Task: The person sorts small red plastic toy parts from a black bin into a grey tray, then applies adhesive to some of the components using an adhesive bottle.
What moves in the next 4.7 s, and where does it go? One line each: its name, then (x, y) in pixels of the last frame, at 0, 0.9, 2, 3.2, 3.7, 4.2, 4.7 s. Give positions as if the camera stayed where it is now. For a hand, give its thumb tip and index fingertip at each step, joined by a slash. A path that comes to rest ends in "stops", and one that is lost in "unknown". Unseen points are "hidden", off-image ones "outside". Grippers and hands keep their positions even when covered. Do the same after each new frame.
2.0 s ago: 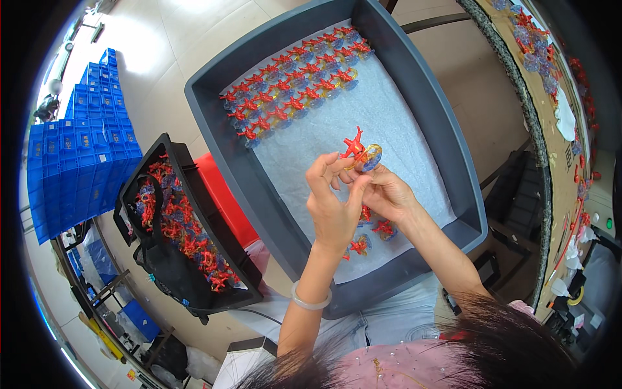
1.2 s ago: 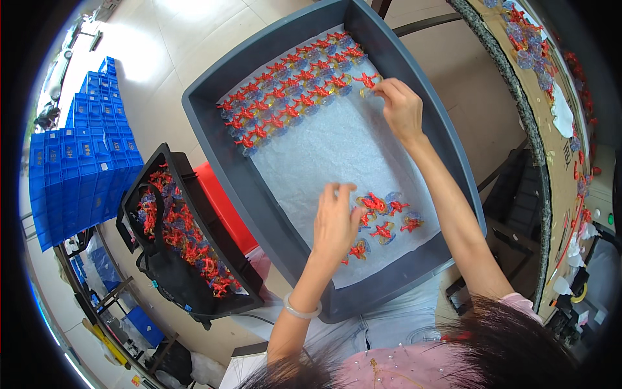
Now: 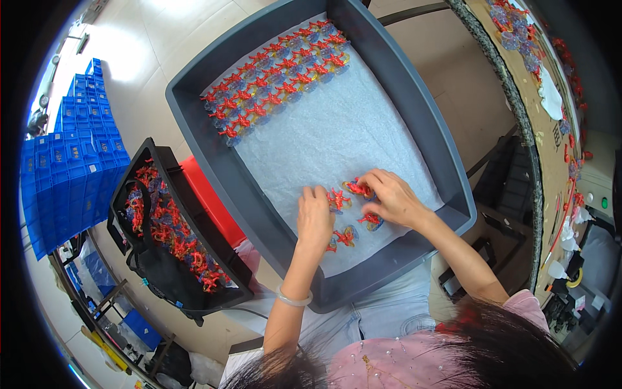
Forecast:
red toy with translucent wings: (359, 188) (372, 175) (351, 52) (345, 70) (343, 62) (351, 59) (351, 59)
red toy with translucent wings: (337, 200) (356, 182) (311, 195) (299, 198) (305, 197) (273, 175) (246, 160)
left hand: (327, 214)/(324, 197) (344, 194)/(343, 174) (300, 200)/(294, 178) (300, 199)/(294, 181) (305, 199)/(299, 181) (284, 172)/(270, 162) (241, 198)/(208, 186)
right hand: (369, 200)/(363, 182) (377, 185)/(377, 171) (360, 54)/(359, 52) (355, 77)/(351, 71) (351, 68)/(349, 63) (303, 170)/(292, 159) (269, 154)/(263, 151)

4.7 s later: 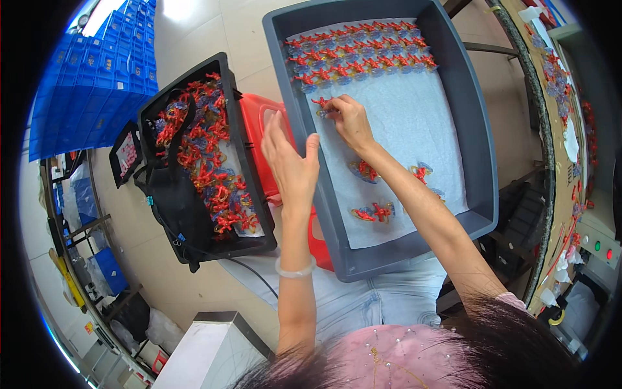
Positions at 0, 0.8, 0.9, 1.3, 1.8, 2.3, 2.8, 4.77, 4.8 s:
red toy with translucent wings: (370, 173) (370, 173) (374, 171) (384, 148) (332, 97) stops
red toy with translucent wings: (361, 167) (361, 167) (361, 167) (361, 167) (361, 167) (361, 167) (361, 167) (350, 94) (349, 96)
left hand: (309, 136)/(280, 113) (308, 138)/(288, 120) (310, 138)/(287, 120) (310, 138)/(287, 120) (312, 139)/(288, 121) stops
right hand: (334, 114)/(330, 108) (379, 182)/(376, 164) (376, 186)/(377, 164) (383, 162)/(387, 155) (341, 106)/(336, 98) (348, 105)/(341, 99) (346, 107)/(338, 97) (365, 102)/(361, 93) (367, 106)/(365, 97)

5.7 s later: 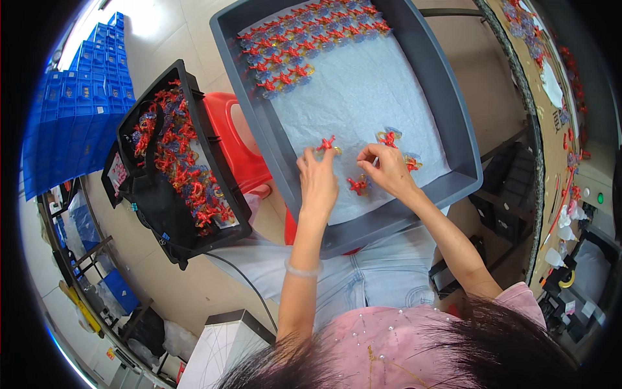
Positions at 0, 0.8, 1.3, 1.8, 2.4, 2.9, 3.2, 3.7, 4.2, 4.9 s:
red toy with translucent wings: (358, 185) (358, 185) (358, 185) (358, 185) (358, 185) (361, 184) (355, 194) (350, 217) (366, 242) (366, 232)
red toy with translucent wings: (328, 146) (360, 180) (358, 222) (347, 219) (340, 221) (316, 226) (315, 228) (323, 231) (337, 243) (339, 238)
left hand: (329, 175)/(331, 151) (363, 190)/(346, 159) (361, 239)/(332, 205) (351, 235)/(322, 201) (346, 237)/(317, 199) (311, 225)/(297, 195) (331, 216)/(327, 208) (336, 216)/(339, 212) (350, 236)/(355, 232) (345, 231)/(359, 216)
right hand: (363, 163)/(364, 161) (382, 194)/(379, 173) (371, 220)/(369, 200) (366, 216)/(361, 200) (371, 192)/(367, 169) (371, 186)/(368, 178) (365, 201)/(360, 184) (364, 233)/(360, 205) (362, 213)/(361, 225) (370, 209)/(368, 221)

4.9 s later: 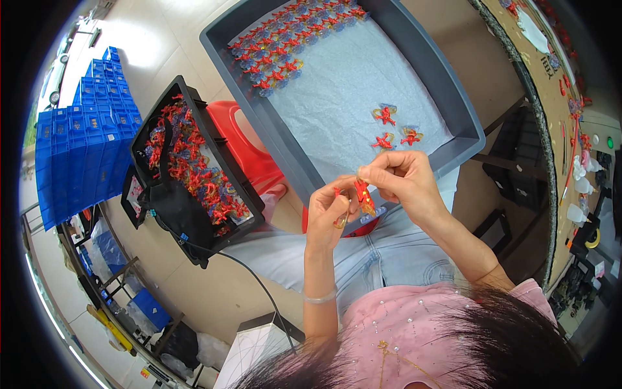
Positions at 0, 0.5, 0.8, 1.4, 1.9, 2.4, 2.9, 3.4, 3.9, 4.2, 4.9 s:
red toy with translucent wings: (365, 197) (365, 179) (365, 182) (358, 177) (368, 180) (364, 182) (358, 177) (355, 172) (321, 101) (309, 59) (302, 57)
red toy with translucent wings: (340, 207) (348, 202) (352, 211) (349, 214) (335, 214) (341, 210) (340, 208) (339, 204) (315, 157) (309, 140) (307, 127)
left hand: (344, 199)/(360, 187) (373, 199)/(356, 166) (364, 195)/(366, 180) (338, 191)/(367, 172) (335, 187)/(346, 180) (347, 178)/(346, 166) (336, 176)/(339, 165) (334, 173)/(338, 164) (300, 139)/(302, 127) (302, 143)/(296, 128) (330, 134)/(291, 122)
right hand: (362, 171)/(364, 184) (368, 153)/(368, 162) (365, 153)/(367, 162) (374, 157)/(366, 150) (372, 165)/(371, 170) (375, 157)/(364, 168) (372, 201)/(365, 168) (369, 197)/(366, 162) (340, 108)/(336, 102) (320, 62)/(319, 59) (325, 64)/(324, 56)

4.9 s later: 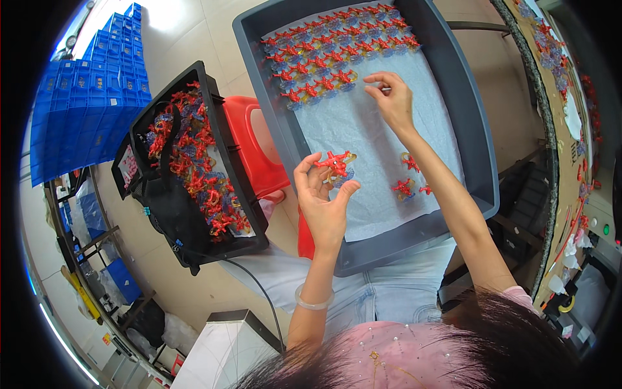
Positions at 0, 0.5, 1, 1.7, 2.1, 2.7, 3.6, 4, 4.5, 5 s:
red toy with translucent wings: (337, 166) (350, 168) (366, 165) (376, 157) (377, 157) (378, 164) (367, 203) (368, 211) (372, 211) (377, 216)
left hand: (361, 181)/(320, 156) (371, 184)/(334, 155) (384, 194)/(350, 157) (388, 197)/(345, 163) (389, 197)/(347, 163) (379, 194)/(346, 169) (365, 209)/(358, 184) (366, 217)/(356, 190) (373, 218)/(363, 189) (380, 224)/(368, 195)
right hand: (365, 92)/(366, 83) (371, 184)/(367, 175) (381, 172)/(378, 166) (380, 175)/(366, 162) (381, 177)/(362, 162) (380, 185)/(363, 165) (383, 200)/(374, 184) (382, 215)/(384, 207) (388, 212)/(388, 207) (393, 211)/(389, 211)

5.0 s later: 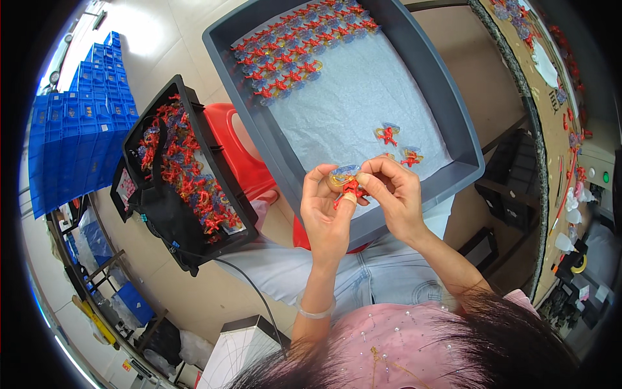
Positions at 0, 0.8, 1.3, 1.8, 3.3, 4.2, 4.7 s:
white adhesive bottle: (565, 243) (565, 243) (556, 233) (506, 216) (440, 213) (473, 211) (431, 200)
red toy with translucent wings: (348, 184) (399, 182) (400, 177) (379, 188) (364, 212) (363, 215) (369, 210)
left hand: (352, 191)/(336, 165) (391, 188)/(397, 169) (393, 179)/(398, 158) (378, 194)/(380, 173) (360, 223)/(371, 203) (363, 221)/(365, 204) (366, 215)/(356, 201)
right hand: (362, 177)/(360, 178) (522, 214)/(536, 211) (561, 228)/(561, 235) (518, 240)/(510, 193) (425, 228)/(433, 205) (462, 232)/(458, 191) (398, 211)/(405, 203)

